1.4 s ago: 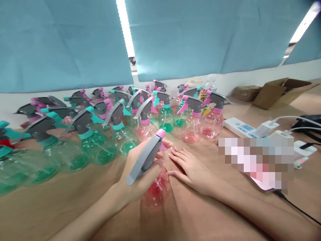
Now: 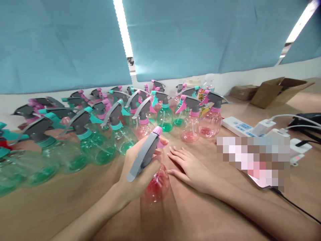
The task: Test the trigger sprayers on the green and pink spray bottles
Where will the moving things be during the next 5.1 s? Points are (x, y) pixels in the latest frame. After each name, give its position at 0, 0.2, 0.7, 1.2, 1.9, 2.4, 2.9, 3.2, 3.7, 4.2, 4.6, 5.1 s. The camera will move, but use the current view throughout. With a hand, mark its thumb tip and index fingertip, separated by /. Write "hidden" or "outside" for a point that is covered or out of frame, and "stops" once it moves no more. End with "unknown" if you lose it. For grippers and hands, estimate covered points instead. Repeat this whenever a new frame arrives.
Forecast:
pink spray bottle with grey trigger head: (153, 171) (153, 171) (153, 170) (153, 170) (153, 171) (150, 172) (148, 173) (149, 170) (149, 169) (150, 169) (149, 170) (147, 172)
left hand: (159, 159)/(165, 155) (161, 157)/(168, 146) (162, 158)/(167, 144) (159, 160)/(167, 148) (158, 162)/(167, 155) unknown

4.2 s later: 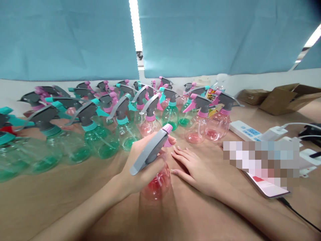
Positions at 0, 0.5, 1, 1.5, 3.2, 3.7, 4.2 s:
left hand: (162, 160)/(176, 146) (162, 158)/(174, 146) (159, 157)/(160, 157) unknown
right hand: (172, 172)/(171, 155) (172, 172)/(169, 155) (172, 173)/(170, 155) (172, 172)/(170, 155) (172, 172)/(170, 155) (172, 172)/(171, 155) (174, 189)/(169, 157)

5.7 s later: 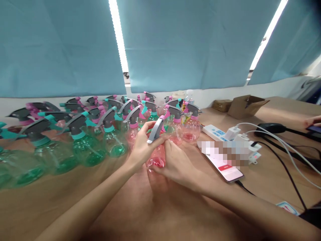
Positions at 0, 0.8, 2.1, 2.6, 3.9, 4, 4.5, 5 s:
pink spray bottle with grey trigger head: (156, 147) (155, 133) (156, 129) stops
pink spray bottle with grey trigger head: (175, 125) (175, 125) (176, 128) (181, 146) (132, 167) (131, 166) (131, 168) (134, 166)
left hand: (168, 136)/(160, 124) (150, 167)/(154, 155) (151, 166)/(154, 159) (168, 159)/(162, 140) (137, 157)/(139, 156) (136, 157)/(136, 157) (135, 160)/(140, 158) (140, 157)/(142, 157)
right hand: (153, 163)/(156, 147) (154, 142)/(158, 130) (171, 128)/(177, 120) (174, 156)/(176, 142) (159, 177)/(156, 163) stops

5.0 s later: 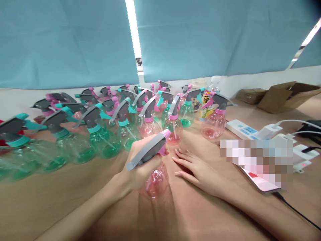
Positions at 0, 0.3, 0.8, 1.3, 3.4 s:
left hand: (159, 156)/(161, 157) (163, 157)/(169, 151) (165, 158)/(172, 136) (164, 158)/(172, 134) unknown

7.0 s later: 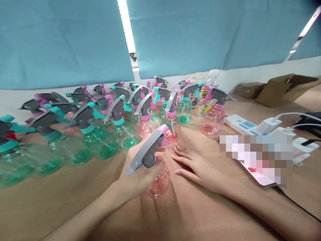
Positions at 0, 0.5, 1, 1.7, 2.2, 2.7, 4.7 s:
left hand: (160, 159)/(168, 152) (162, 158)/(171, 148) (162, 154)/(164, 155) (161, 160)/(167, 157) (155, 162)/(148, 165) (155, 162)/(154, 165) unknown

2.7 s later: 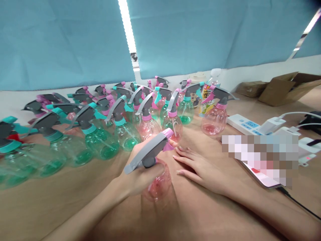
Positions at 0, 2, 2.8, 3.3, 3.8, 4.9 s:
pink spray bottle with grey trigger head: (155, 169) hidden hidden hidden (208, 142) (196, 115)
right hand: (179, 174)/(172, 157) (179, 174)/(172, 157) (178, 174)/(173, 157) (180, 177)/(173, 156) (205, 167)/(203, 138) (192, 126)/(198, 111)

